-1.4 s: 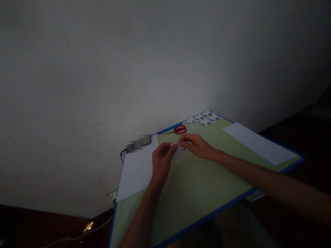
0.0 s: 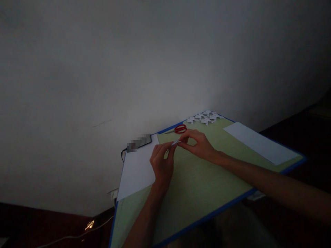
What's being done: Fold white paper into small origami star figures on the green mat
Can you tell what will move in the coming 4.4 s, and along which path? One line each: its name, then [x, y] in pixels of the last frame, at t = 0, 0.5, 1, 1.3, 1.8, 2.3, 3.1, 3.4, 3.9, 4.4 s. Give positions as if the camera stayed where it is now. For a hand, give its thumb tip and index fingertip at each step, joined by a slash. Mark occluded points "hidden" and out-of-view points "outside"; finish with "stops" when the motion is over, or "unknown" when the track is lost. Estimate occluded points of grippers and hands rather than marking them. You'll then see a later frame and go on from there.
left hand: [176, 146]/[175, 144] [176, 146]/[176, 144] [176, 146]/[176, 145] [177, 147]/[177, 145] [179, 148]/[180, 145] [179, 148]/[182, 145] [177, 147]/[179, 146] [176, 145]/[178, 145] [175, 144]/[176, 144] [174, 145]/[175, 146]
right hand: [178, 144]/[181, 142] [180, 145]/[181, 145] [180, 146]/[182, 145] [180, 146]/[181, 145] [183, 147]/[182, 147] [182, 147]/[182, 147] [180, 147]/[180, 147] [181, 146]/[176, 145] [179, 146]/[173, 141] [176, 147]/[180, 148]

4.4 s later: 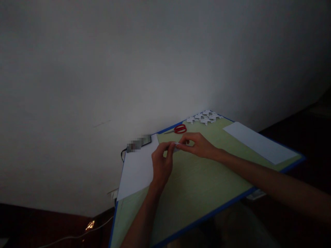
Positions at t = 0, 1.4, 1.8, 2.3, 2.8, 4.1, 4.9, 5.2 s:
right hand: [176, 147]/[180, 148] [178, 147]/[182, 149] [178, 146]/[180, 149] [178, 145]/[177, 144] [178, 152]/[175, 143] [179, 144]/[180, 145] [179, 146]/[180, 148] [179, 146]/[181, 148]

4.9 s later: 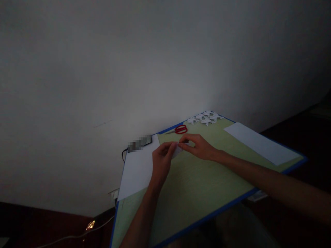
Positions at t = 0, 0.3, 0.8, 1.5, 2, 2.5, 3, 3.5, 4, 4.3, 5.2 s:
folded white origami paper: [177, 148] [177, 149] [177, 151] [178, 149] [177, 148] [176, 141] [174, 142] [177, 142] [178, 144] [179, 147] [178, 149]
left hand: [176, 145]/[177, 145] [175, 144]/[175, 144] [174, 144]/[174, 147] [175, 144]/[175, 144] [175, 143]/[173, 146] [178, 145]/[171, 136] [180, 147]/[172, 137] [178, 145]/[174, 150] [179, 146]/[177, 149] [181, 148]/[178, 149] [178, 146]/[177, 146]
right hand: [179, 146]/[181, 148] [179, 146]/[181, 148] [179, 147]/[182, 150] [179, 144]/[179, 146] [177, 147]/[177, 147] [180, 141]/[175, 135] [180, 142]/[178, 138] [180, 141]/[181, 136] [180, 143]/[180, 138] [179, 145]/[182, 145] [178, 145]/[177, 142]

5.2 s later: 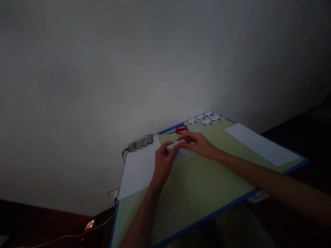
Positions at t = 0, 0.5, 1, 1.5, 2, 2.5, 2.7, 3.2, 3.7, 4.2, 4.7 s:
left hand: [179, 146]/[178, 146] [176, 145]/[176, 148] [179, 147]/[172, 142] [179, 147]/[173, 142] [179, 147]/[175, 143] [179, 149]/[177, 148] [180, 150]/[178, 148] [182, 150]/[181, 146] [182, 150]/[181, 150] stops
right hand: [179, 145]/[178, 142] [179, 148]/[176, 144] [181, 144]/[179, 140] [183, 144]/[178, 140] [182, 145]/[176, 141] [183, 149]/[180, 149] [183, 150]/[182, 150] [181, 148]/[183, 146] [180, 144]/[182, 144] stops

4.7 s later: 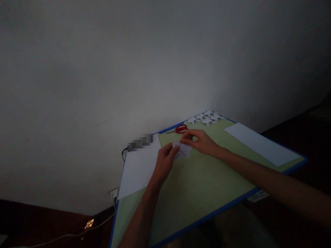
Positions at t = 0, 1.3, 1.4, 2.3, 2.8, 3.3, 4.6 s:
left hand: [180, 147]/[182, 150] [182, 150]/[180, 150] [182, 150]/[180, 150] [184, 151]/[182, 150] [184, 151]/[182, 150] [183, 150]/[182, 149] [183, 150]/[176, 143]
right hand: [180, 141]/[182, 142] [181, 148]/[182, 146] [180, 148]/[183, 147] [180, 146]/[182, 147] [180, 145]/[182, 147] [180, 147]/[182, 148] [182, 148]/[182, 145]

